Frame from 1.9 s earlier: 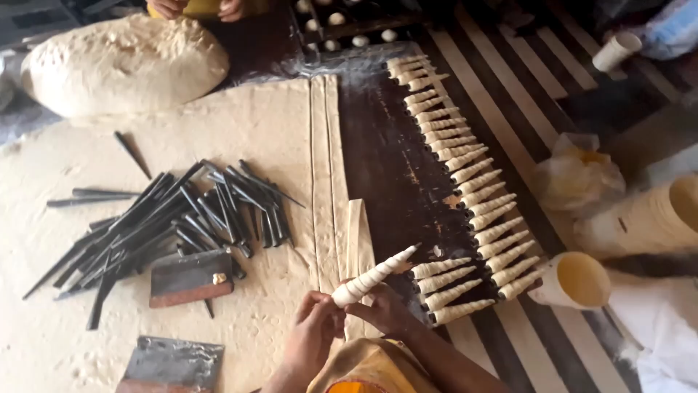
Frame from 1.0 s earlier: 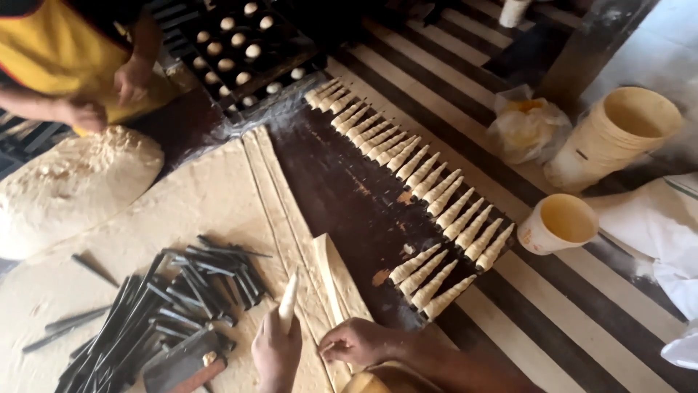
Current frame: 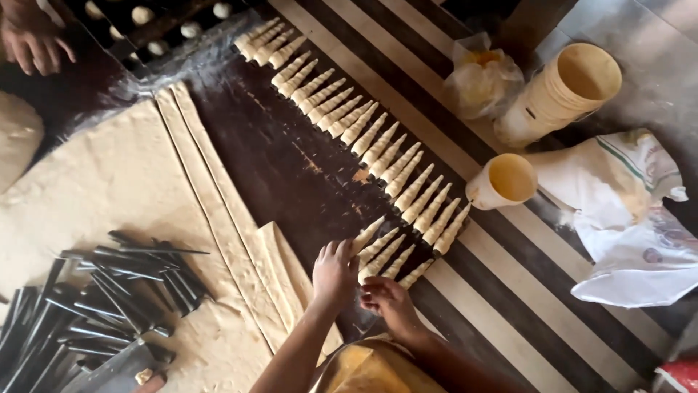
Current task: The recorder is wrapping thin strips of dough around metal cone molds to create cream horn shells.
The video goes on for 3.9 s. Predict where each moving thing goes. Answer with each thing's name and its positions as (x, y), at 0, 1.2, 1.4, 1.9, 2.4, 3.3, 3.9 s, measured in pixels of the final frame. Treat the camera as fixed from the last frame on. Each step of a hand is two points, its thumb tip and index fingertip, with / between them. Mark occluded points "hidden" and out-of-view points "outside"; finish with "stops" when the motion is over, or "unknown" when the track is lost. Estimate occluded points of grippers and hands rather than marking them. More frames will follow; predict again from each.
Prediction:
dough-wrapped cone mold: (366, 234) (354, 264) stops
metal cone mold: (169, 250) (247, 352) (262, 371) (242, 369) (264, 361) (260, 340) (274, 376)
thin dough strip: (281, 271) (296, 245) (294, 260) (318, 316) (321, 295) outside (295, 310)
left hand: (356, 256)/(352, 241) (166, 292)/(158, 279) (244, 357)/(250, 344) (252, 386)/(252, 362) (277, 381)/(277, 358) (272, 364)/(279, 345) outside/(264, 374)
right hand: (369, 289)/(365, 281) (318, 229)/(302, 232) (301, 238)/(294, 234) (320, 294)/(308, 288) (305, 290)/(302, 268) (326, 384)/(293, 358) (300, 325)/(296, 319)

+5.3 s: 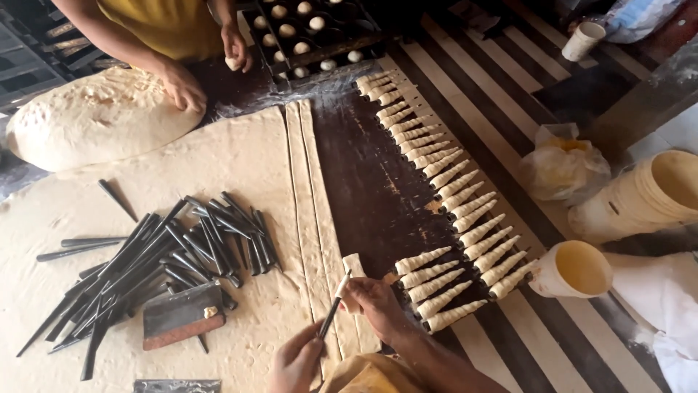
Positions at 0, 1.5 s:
left hand: (314, 343)/(326, 329) (319, 326)/(328, 326)

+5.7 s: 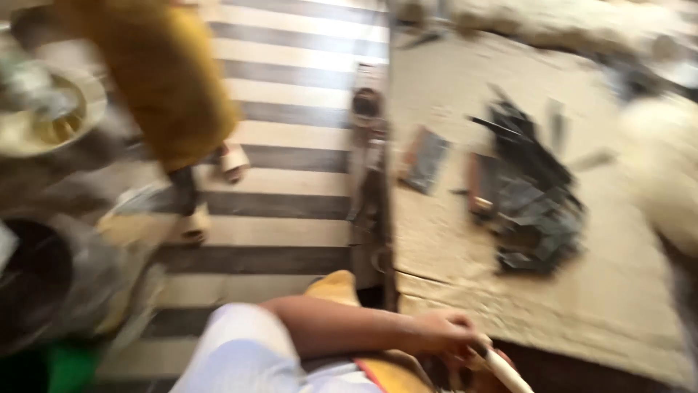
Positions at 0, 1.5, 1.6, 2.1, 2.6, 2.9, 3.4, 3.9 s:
metal cone mold: (502, 369) (493, 384) (494, 384) (485, 391) (487, 391) (490, 375) (452, 362) (482, 349)
thin dough strip: (505, 371) (497, 383) (498, 383) (490, 391) (491, 391) (494, 375) hidden hidden
left hand: (477, 341)/(474, 340) (482, 332)/(481, 334) (480, 334)/(481, 333) (479, 330)/(478, 333) (481, 329)/(483, 331) (470, 326)/(477, 326) (461, 332)/(474, 333) (471, 335)/(490, 339)
right hand: outside/(458, 383) (477, 347)/(485, 343) (476, 344)/(485, 342) (474, 343)/(486, 343) (471, 337)/(481, 341) (465, 334)/(475, 338) (440, 314)/(455, 320) (453, 326)/(457, 326)

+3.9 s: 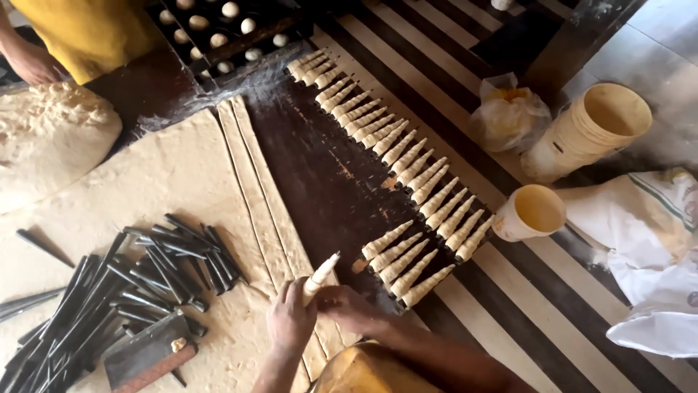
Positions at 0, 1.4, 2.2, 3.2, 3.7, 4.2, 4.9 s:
metal cone mold: (320, 276) (380, 231) stops
metal cone mold: hidden hidden (264, 321) (312, 308) (310, 306) (314, 307) (316, 305)
thin dough strip: hidden (320, 296) (305, 286) (327, 301) (326, 308) (328, 303) (323, 279)
left hand: (314, 294)/(307, 278) (194, 293)/(187, 286) (270, 331)/(279, 330) (294, 335)/(295, 319) (301, 334)/(295, 319) (305, 328)/(313, 315) (309, 338)/(306, 321)
right hand: (315, 308)/(311, 301) (328, 302)/(329, 292) (316, 301)/(309, 287) (330, 288)/(322, 286) (320, 287)/(313, 280) (326, 280)/(320, 281) (334, 282)/(320, 274)

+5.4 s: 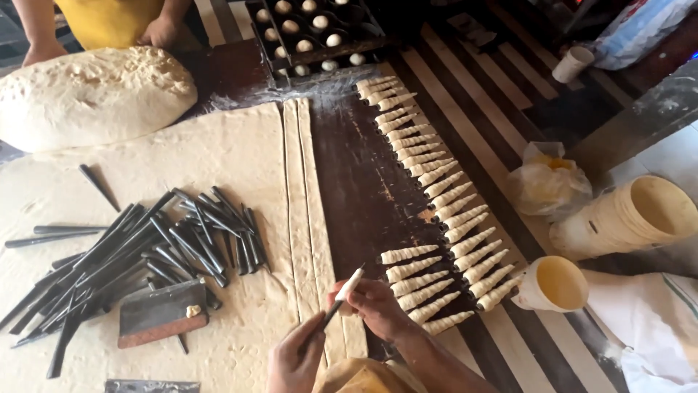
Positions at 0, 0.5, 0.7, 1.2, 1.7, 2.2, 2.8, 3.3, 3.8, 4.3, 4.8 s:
metal cone mold: (336, 305) (342, 307) (341, 302) (348, 292) (360, 293) (366, 290) (368, 288) (368, 286) (368, 286) (370, 291) (373, 295)
thin dough strip: (349, 285) (357, 288) (357, 281) (362, 284) (369, 290) (374, 286) (374, 283) (372, 283) (368, 286) (370, 291) (373, 295)
left hand: (320, 334)/(322, 316) (316, 329)/(318, 329) (313, 322)/(317, 321) (311, 313)/(316, 307) (317, 314)/(318, 313) (317, 305)/(323, 304) (323, 311)/(327, 312) (329, 313)/(328, 307) (324, 311)/(328, 311) (331, 315)/(331, 312) (326, 313)/(327, 314)
right hand: (351, 294)/(339, 286) (351, 296)/(341, 287) (350, 297)/(340, 290) (351, 301)/(344, 287) (353, 307)/(347, 285) (358, 302)/(352, 282) (357, 305)/(349, 284) (354, 308)/(347, 288) (351, 310)/(346, 290) (349, 313)/(343, 297) (344, 317)/(338, 302)

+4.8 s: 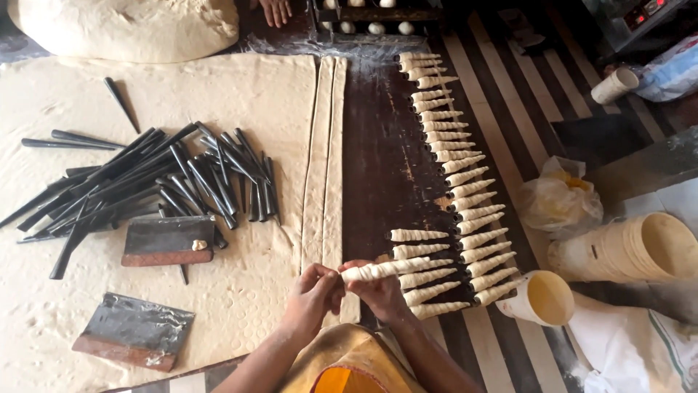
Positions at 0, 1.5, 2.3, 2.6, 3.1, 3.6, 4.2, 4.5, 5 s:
metal cone mold: (382, 270) (358, 260) (340, 250) (375, 237) (404, 215) hidden hidden hidden hidden
thin dough strip: (382, 270) (358, 260) hidden hidden hidden hidden hidden hidden hidden
short piece of dough: hidden (336, 307) (336, 307) (336, 307) (336, 307) (317, 277) (343, 318) (361, 351) (333, 318)
left hand: (333, 276)/(333, 277) (328, 287)/(321, 275) (330, 260)/(327, 247) (367, 258)/(360, 231) (402, 221)/(405, 213) (305, 250)/(300, 239) (328, 288)/(328, 285) (351, 320)/(357, 328) (331, 291)/(332, 279)
right hand: (350, 284)/(346, 269) (335, 287)/(336, 280) (328, 282)/(330, 261) (354, 262)/(347, 256) (385, 270)/(381, 263) (337, 273)/(335, 266) (356, 302)/(356, 297) (373, 337)/(372, 311) (329, 344)/(330, 337)

